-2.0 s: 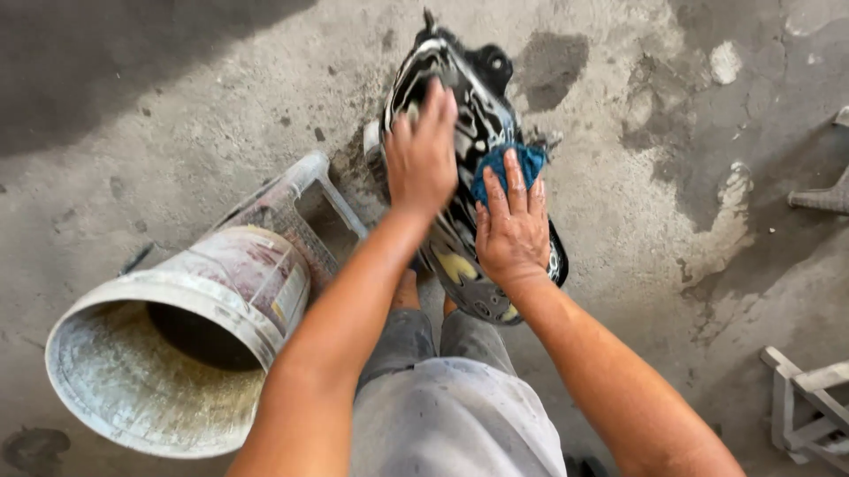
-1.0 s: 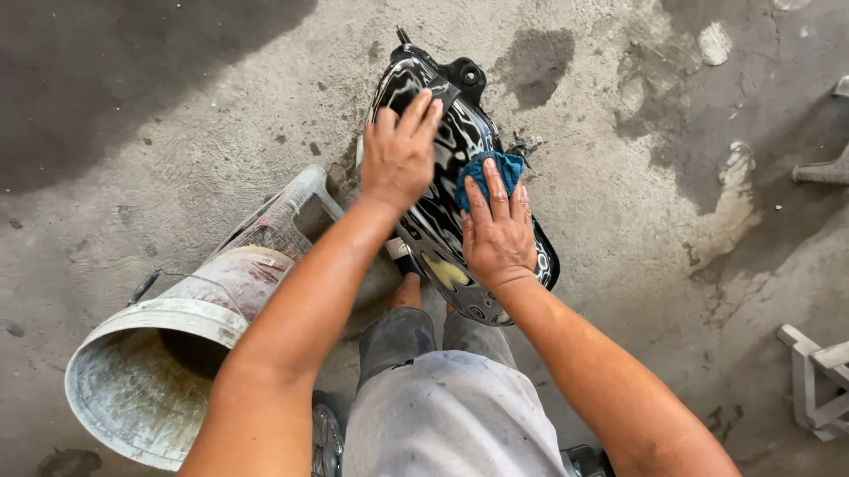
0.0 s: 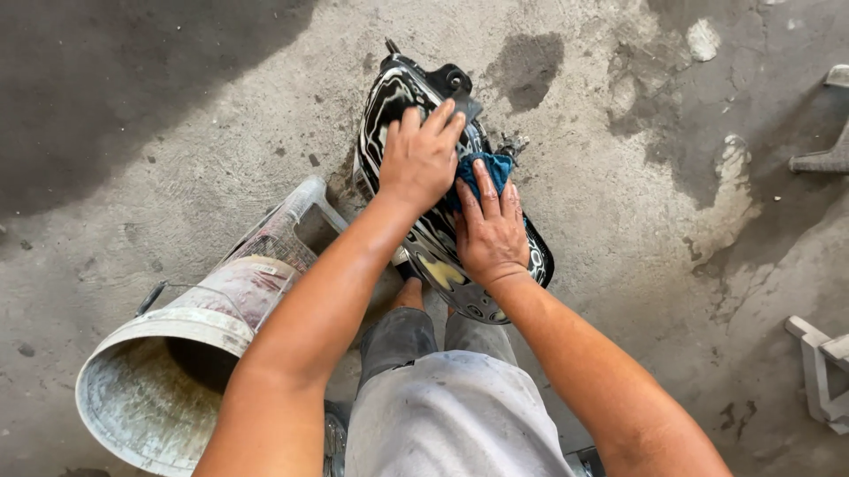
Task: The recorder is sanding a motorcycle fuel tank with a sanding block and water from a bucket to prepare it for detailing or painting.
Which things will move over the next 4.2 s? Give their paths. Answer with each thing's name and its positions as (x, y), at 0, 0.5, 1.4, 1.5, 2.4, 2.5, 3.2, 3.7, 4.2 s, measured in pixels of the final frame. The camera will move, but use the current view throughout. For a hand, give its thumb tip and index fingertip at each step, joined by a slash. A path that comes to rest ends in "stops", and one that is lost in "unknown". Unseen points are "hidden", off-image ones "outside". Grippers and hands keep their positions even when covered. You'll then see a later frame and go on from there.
black and white patterned motorcycle fuel tank: (448, 192) (457, 193) (419, 196) (419, 192) (417, 194) (419, 196) (423, 200) (421, 200) (416, 194)
blue cloth: (484, 172) (467, 197) (384, 64) (401, 75) (396, 75) (399, 82) (455, 127) (424, 85) (413, 87)
dark gray sanding block: (462, 109) (427, 182) (401, 143) stops
left hand: (448, 152)/(457, 117) (431, 206)/(424, 182) (425, 178)/(404, 152) stops
right hand: (459, 215)/(461, 179) (451, 228)/(448, 210) (394, 65)/(388, 55) (413, 83)/(402, 75) (403, 83)/(411, 80) (414, 87)/(415, 84) (462, 119)/(458, 109) (431, 93)/(431, 86) (418, 103)/(420, 97)

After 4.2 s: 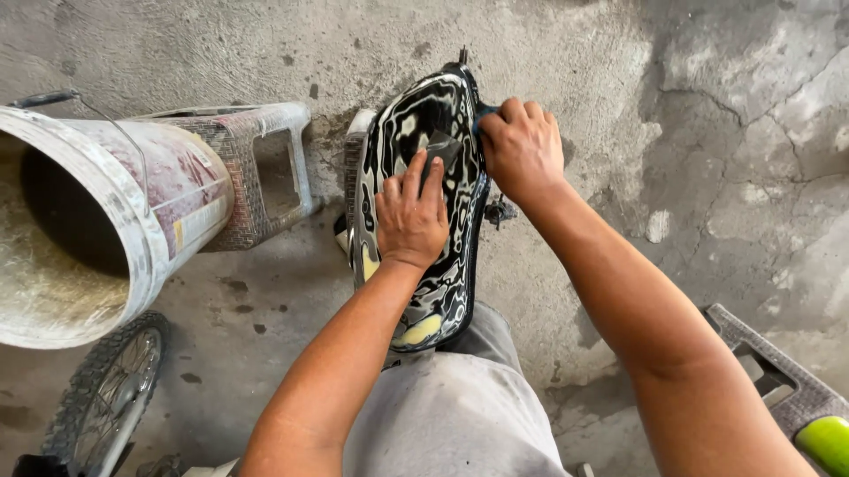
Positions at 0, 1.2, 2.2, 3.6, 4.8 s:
blue cloth: (484, 117) (491, 167) (487, 179) (446, 240) (469, 103)
dark gray sanding block: (442, 154) (441, 159) (444, 158) (552, 241) (547, 210)
left hand: (437, 196)/(436, 161) (438, 196)/(437, 163) (439, 196)/(439, 164) (458, 282)/(454, 236) (481, 141)/(466, 88)
right hand: (479, 134)/(482, 128) (487, 186)/(493, 182) (490, 189)/(496, 187) (554, 239)/(537, 237) (545, 213)/(551, 189)

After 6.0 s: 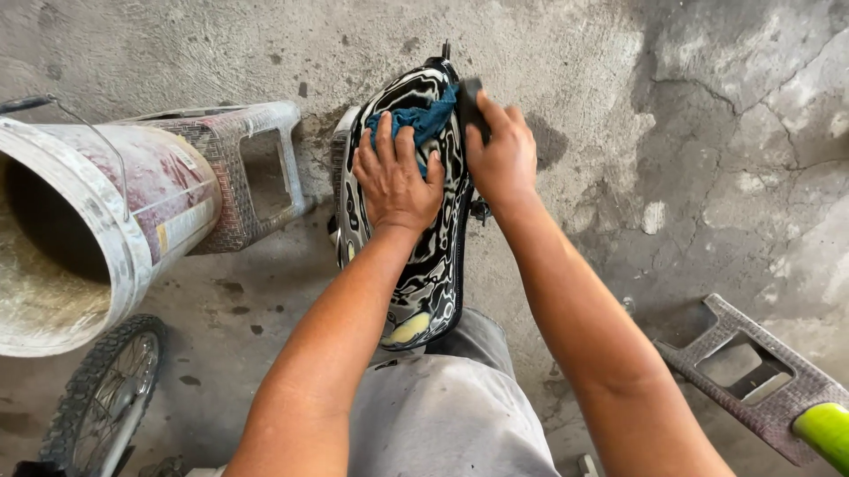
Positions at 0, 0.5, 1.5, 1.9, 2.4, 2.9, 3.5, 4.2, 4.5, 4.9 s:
dark gray sanding block: (471, 111) (473, 104) (479, 132) (472, 102) (472, 114) (476, 132) (480, 146) (480, 71) (473, 113) (490, 182)
right hand: (476, 128)/(485, 92) (474, 132)/(479, 97) (478, 157)/(486, 128) (474, 125)/(481, 104) (473, 135)/(479, 115) (476, 150)/(482, 124) (480, 162)/(484, 136) (477, 98)/(483, 83) (475, 128)/(478, 109) (493, 189)/(494, 165)

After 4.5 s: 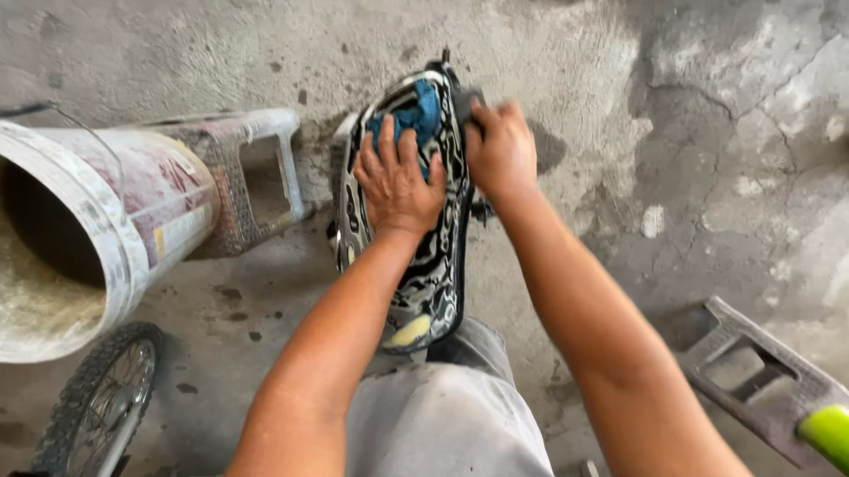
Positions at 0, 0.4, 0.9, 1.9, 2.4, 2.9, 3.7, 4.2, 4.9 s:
dark gray sanding block: (468, 109) (486, 178) (476, 142) (480, 130) (480, 86) (480, 94) (470, 72) (468, 68) (485, 108)
right hand: (471, 124)/(474, 104) (490, 185)/(490, 161) (473, 158)/(471, 137) (479, 152)/(470, 118) (464, 131)/(467, 92) (479, 131)/(473, 91) (470, 109)/(460, 75) (468, 112)/(461, 76) (488, 144)/(476, 107)

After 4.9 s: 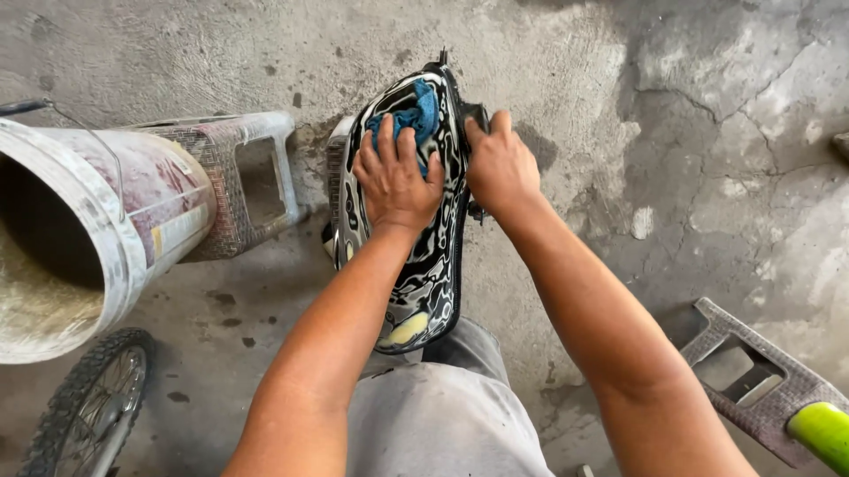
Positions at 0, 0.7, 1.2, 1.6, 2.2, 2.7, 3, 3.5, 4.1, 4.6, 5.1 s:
blue cloth: (410, 117) (410, 113) (411, 108) (414, 111) (410, 112) (413, 117) (447, 86) (450, 154) (424, 130) stops
dark gray sanding block: (479, 121) (478, 136) (481, 140) (472, 92) (474, 137) (477, 145) (525, 203) (525, 184) (476, 144) stops
left hand: (434, 158)/(407, 130) (436, 157)/(408, 129) (435, 159)/(408, 131) (435, 161)/(408, 131) (435, 161)/(407, 133) (435, 160)/(407, 128) (442, 115)/(440, 87) (432, 174)/(432, 155) (411, 162)/(397, 135) stops
right hand: (483, 154)/(470, 119) (473, 174)/(471, 139) (475, 179)/(467, 141) (468, 142)/(459, 106) (474, 170)/(459, 142) (478, 175)/(462, 149) (529, 201)/(519, 175) (528, 197)/(519, 168) (473, 176)/(466, 139) (475, 171)/(470, 136) (477, 169)/(466, 136)

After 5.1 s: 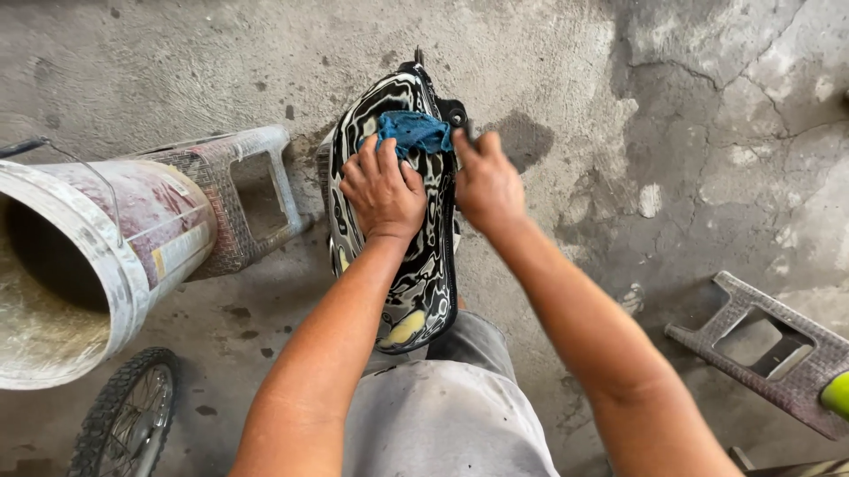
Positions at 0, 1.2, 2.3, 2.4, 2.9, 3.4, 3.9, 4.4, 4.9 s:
black and white patterned motorcycle fuel tank: (394, 209) (395, 206) (396, 204) (394, 202) (403, 213) (404, 212) (393, 218) (382, 217) (379, 220)
blue cloth: (414, 133) (415, 129) (422, 138) (422, 145) (469, 132) (445, 134) (420, 136) (416, 135) (411, 139)
dark gray sanding block: (468, 136) (479, 165) (480, 158) (514, 155) (532, 218) (526, 221) (504, 141) (450, 107) (450, 110)
left hand: (407, 167)/(388, 140) (407, 165)/(391, 136) (430, 158)/(399, 157) (435, 160)/(396, 165) (461, 132)/(462, 134) (486, 137)/(486, 141) (421, 145)/(408, 130) (418, 148)/(406, 129) (414, 152)/(401, 133)
right hand: (469, 165)/(456, 133) (459, 129)/(471, 128) (459, 129)/(477, 124) (501, 119)/(516, 113) (518, 182)/(532, 183) (515, 183)/(527, 183) (481, 122)/(491, 116) (442, 108)/(453, 103) (440, 115)/(450, 112)

